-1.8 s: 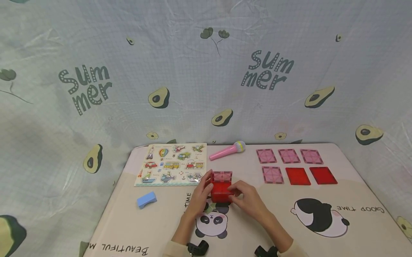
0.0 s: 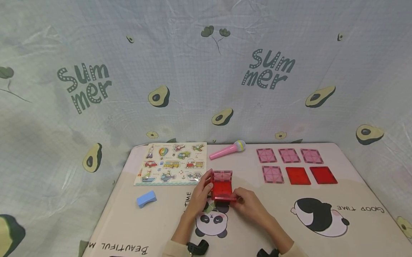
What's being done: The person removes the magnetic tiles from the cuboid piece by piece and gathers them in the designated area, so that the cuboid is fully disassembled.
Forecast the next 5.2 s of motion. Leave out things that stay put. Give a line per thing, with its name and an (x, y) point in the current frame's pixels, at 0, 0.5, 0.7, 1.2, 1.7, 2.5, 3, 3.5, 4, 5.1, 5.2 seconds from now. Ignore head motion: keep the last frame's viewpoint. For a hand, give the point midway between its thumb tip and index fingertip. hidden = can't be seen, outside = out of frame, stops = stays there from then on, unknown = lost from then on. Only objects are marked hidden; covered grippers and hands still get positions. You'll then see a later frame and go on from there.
red square magnetic tile: (225, 199) (229, 198) (232, 197) (245, 193) (258, 192) (273, 193) (278, 196) stops
right hand: (228, 202) (230, 202) (235, 201) (248, 197) (260, 194) (276, 193) (283, 195) (284, 198) (284, 199) (274, 183) (271, 180)

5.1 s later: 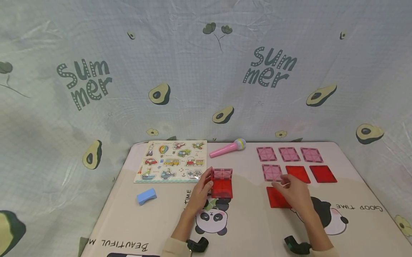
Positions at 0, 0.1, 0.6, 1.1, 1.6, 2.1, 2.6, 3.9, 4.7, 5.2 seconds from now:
pink square magnetic tile: (223, 173) (223, 173) (223, 173) (223, 173) (223, 173) (222, 174) (222, 173) (224, 169) (235, 165) (247, 165)
right hand: (274, 181) (271, 179) (258, 173) (245, 171) (231, 170) (224, 174) (224, 176) (225, 172) (236, 168) (249, 168)

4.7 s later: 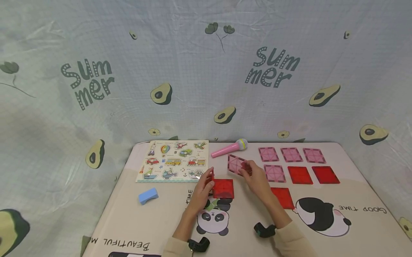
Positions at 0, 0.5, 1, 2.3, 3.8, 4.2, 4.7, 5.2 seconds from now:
pink square magnetic tile: (237, 165) (249, 165) (266, 165) (303, 185) (310, 198) stops
right hand: (238, 168) (251, 169) (269, 168) (309, 182) (312, 197) (312, 199) (309, 189) (295, 178)

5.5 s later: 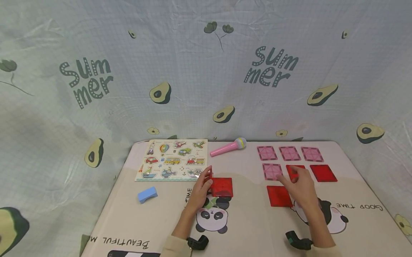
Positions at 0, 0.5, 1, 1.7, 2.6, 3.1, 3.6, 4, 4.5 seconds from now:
left hand: (209, 173) (209, 173) (209, 173) (208, 173) (204, 175) (199, 179) (200, 182) stops
right hand: (282, 171) (264, 169) (250, 169) (230, 177) (225, 187) (226, 189) (229, 186) (230, 185) (231, 184)

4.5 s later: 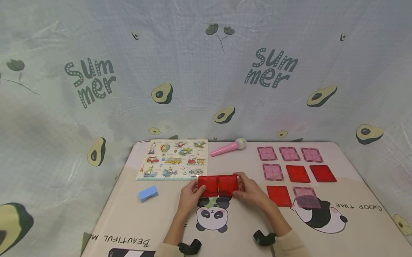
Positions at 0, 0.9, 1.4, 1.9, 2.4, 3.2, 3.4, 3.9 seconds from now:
red square magnetic tile: (228, 185) (248, 176) (269, 175) (291, 175) (313, 181) (335, 191) (335, 194) (336, 195)
right hand: (231, 184) (253, 178) (274, 177) (298, 178) (322, 182) (347, 191) (348, 193) (343, 196)

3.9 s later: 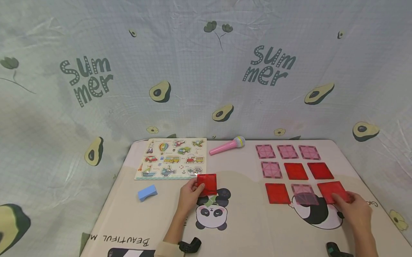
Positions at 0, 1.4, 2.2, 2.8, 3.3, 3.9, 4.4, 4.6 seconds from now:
red square magnetic tile: (207, 184) (213, 185) (242, 199) (264, 219) (277, 224) (284, 223) stops
left hand: (200, 182) (206, 183) (232, 196) (254, 216) (265, 220) (273, 218) stops

